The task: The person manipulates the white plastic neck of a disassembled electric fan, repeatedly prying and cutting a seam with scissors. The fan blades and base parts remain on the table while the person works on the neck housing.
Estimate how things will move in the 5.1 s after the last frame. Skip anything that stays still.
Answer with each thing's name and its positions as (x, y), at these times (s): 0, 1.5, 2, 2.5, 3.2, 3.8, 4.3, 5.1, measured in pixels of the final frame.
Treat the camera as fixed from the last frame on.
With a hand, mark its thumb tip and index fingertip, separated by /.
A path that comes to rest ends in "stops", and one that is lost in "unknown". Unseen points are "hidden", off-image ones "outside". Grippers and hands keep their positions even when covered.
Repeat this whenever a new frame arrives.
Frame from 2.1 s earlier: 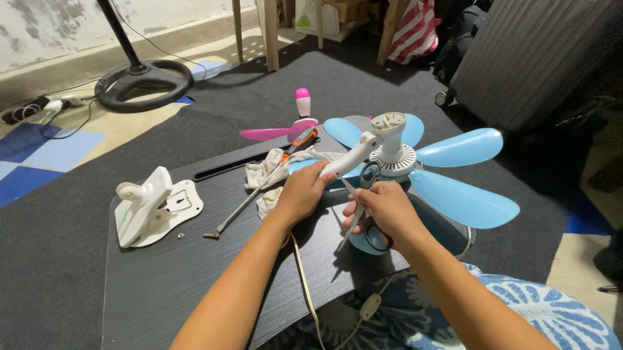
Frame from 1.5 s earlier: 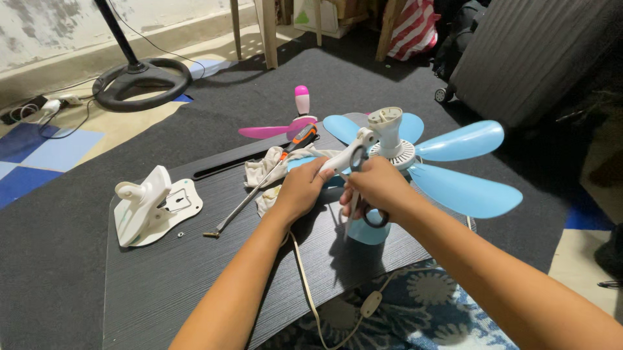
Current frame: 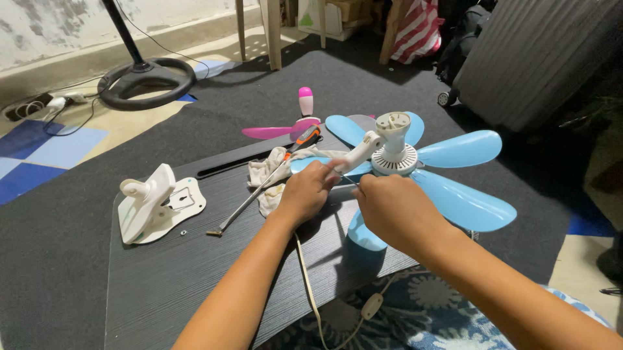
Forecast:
black-handled scissors: (352, 182) (356, 189) (353, 177) (364, 195) (359, 185) (366, 187) (366, 194) (373, 190)
left hand: (338, 179)/(343, 165) (335, 179)/(343, 174) (339, 173)/(333, 144) (340, 176)/(343, 163) (343, 177)/(345, 170) (338, 170)/(333, 154) stops
right hand: (355, 194)/(369, 203) (372, 191)/(373, 202) (359, 196)/(372, 197) (368, 195)/(368, 202) (367, 198)/(375, 205) (382, 180)/(370, 194) (361, 211)/(371, 201) (381, 204)/(377, 194)

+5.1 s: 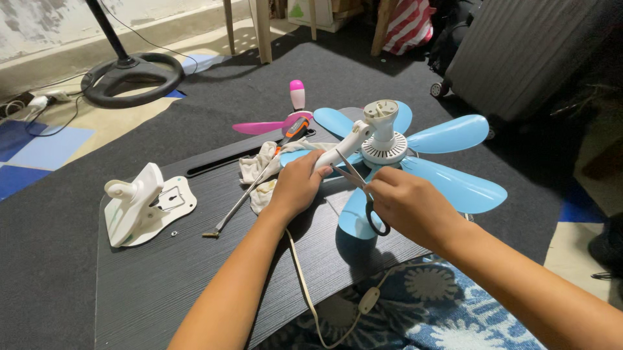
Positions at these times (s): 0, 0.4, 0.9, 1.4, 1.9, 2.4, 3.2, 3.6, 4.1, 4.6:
white electric fan with blue blades: (385, 147) (385, 145) (383, 148) (384, 145) (384, 141) (384, 122) (374, 112) (373, 117) stops
black-handled scissors: (364, 188) (360, 185) (348, 183) (356, 164) (359, 175) (357, 177) (355, 160) (345, 155) (342, 167) (349, 178)
left hand: (330, 168)/(326, 155) (329, 168)/(325, 154) (330, 167)/(327, 155) (328, 169)/(326, 156) (329, 169)/(328, 153) (325, 162)/(326, 143) (321, 159)/(317, 143) (323, 161)/(316, 144) (321, 165)/(317, 149) (320, 165)/(315, 145)
right hand: (373, 202)/(368, 192) (364, 190)/(359, 180) (369, 195)/(371, 195) (364, 179)/(372, 184) (365, 174)/(366, 188) (367, 176)/(361, 183) (362, 191)/(355, 164) (364, 178)/(355, 165) (355, 177)/(362, 181) (353, 173)/(357, 181)

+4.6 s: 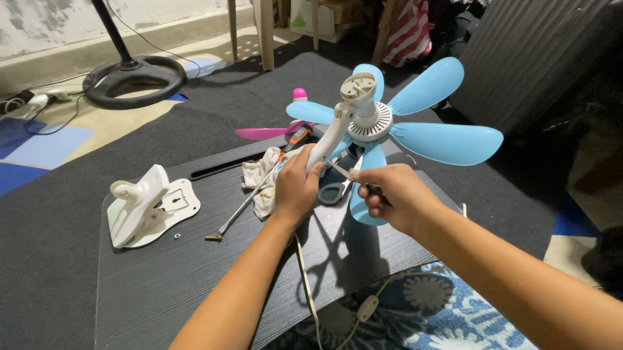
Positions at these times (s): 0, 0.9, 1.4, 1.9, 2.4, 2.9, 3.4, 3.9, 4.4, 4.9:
white electric fan with blue blades: (369, 120) (369, 125) (376, 129) (375, 127) (371, 125) (382, 119) (386, 121) (384, 125) (374, 116) (371, 130)
black-handled scissors: (349, 177) (355, 170) (348, 171) (348, 164) (348, 173) (367, 172) (357, 152) (350, 161) (352, 168) (361, 184)
right hand: (354, 173)/(357, 180) (368, 178)/(369, 172) (367, 176)/(368, 168) (353, 169)/(362, 185) (349, 177)/(346, 191) (363, 177)/(359, 197) (363, 164)/(373, 180) (357, 174)/(368, 183) (348, 169)/(350, 188) (355, 176)/(350, 182)

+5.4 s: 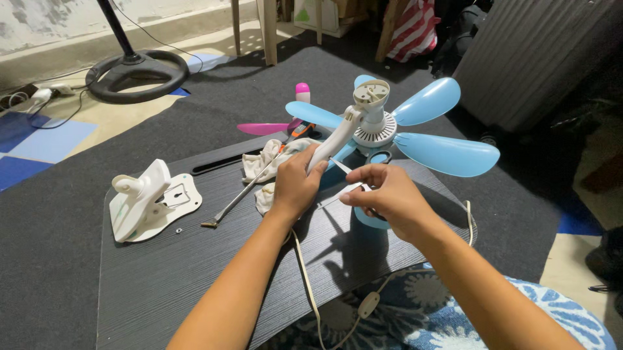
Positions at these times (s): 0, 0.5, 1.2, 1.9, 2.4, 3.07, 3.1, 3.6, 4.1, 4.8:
black-handled scissors: (358, 181) (358, 178) (366, 165) (340, 166) (351, 177) (354, 181) (353, 181) (345, 187) (347, 190) (341, 193)
right hand: (347, 200)/(348, 180) (355, 187)/(355, 169) (367, 182)/(365, 177) (363, 192)/(361, 184) (352, 170)/(360, 182) (368, 161)/(370, 166) (370, 159)/(376, 162) (351, 216)/(340, 181) (348, 210)/(339, 179) (349, 201)/(353, 193)

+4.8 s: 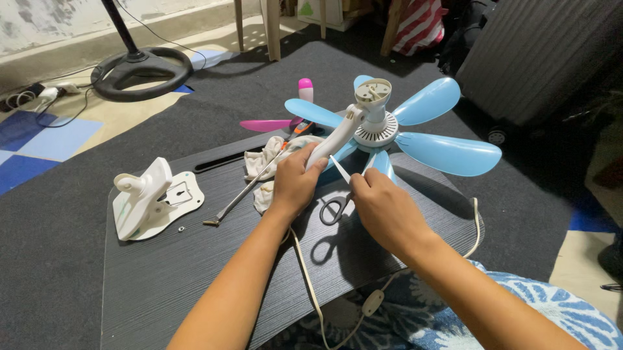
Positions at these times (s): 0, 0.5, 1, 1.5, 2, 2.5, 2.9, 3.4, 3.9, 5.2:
white electric fan with blue blades: (376, 127) (377, 122) (375, 121) (375, 120) (376, 121) (378, 116) (387, 122) (384, 116) (381, 118) (376, 128)
black-handled scissors: (348, 190) (359, 166) (372, 172) (360, 170) (349, 164) (363, 186) (358, 172) (354, 162) (345, 157) (358, 192)
right hand: (355, 198)/(360, 190) (358, 178)/(363, 179) (371, 168)/(362, 179) (358, 179)/(359, 191) (348, 176)/(353, 186) (351, 167)/(348, 168) (355, 180)/(352, 192) (356, 172)/(361, 177) (349, 170)/(357, 178) (353, 180)/(363, 162)

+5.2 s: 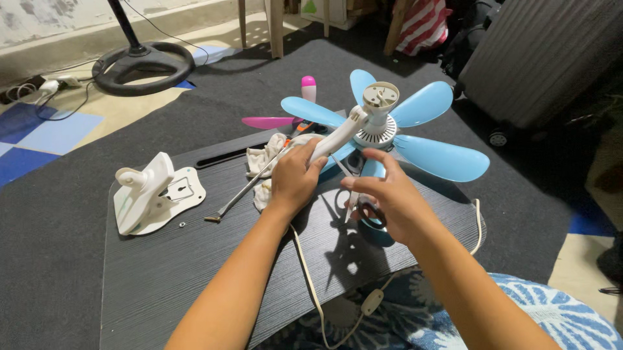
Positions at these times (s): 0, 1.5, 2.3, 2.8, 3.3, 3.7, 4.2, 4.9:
white electric fan with blue blades: (376, 128) (374, 117) (377, 121) (382, 121) (385, 114) (383, 113) stops
black-handled scissors: (356, 192) (360, 178) (366, 168) (363, 157) (369, 150) (363, 150) (362, 153) (369, 157)
right hand: (352, 181)/(362, 162) (359, 171)/(352, 173) (347, 165)/(344, 158) (347, 161)/(344, 152) (356, 150)/(351, 147) (349, 152)/(345, 148) (346, 157)/(342, 150) (356, 152)/(355, 150)

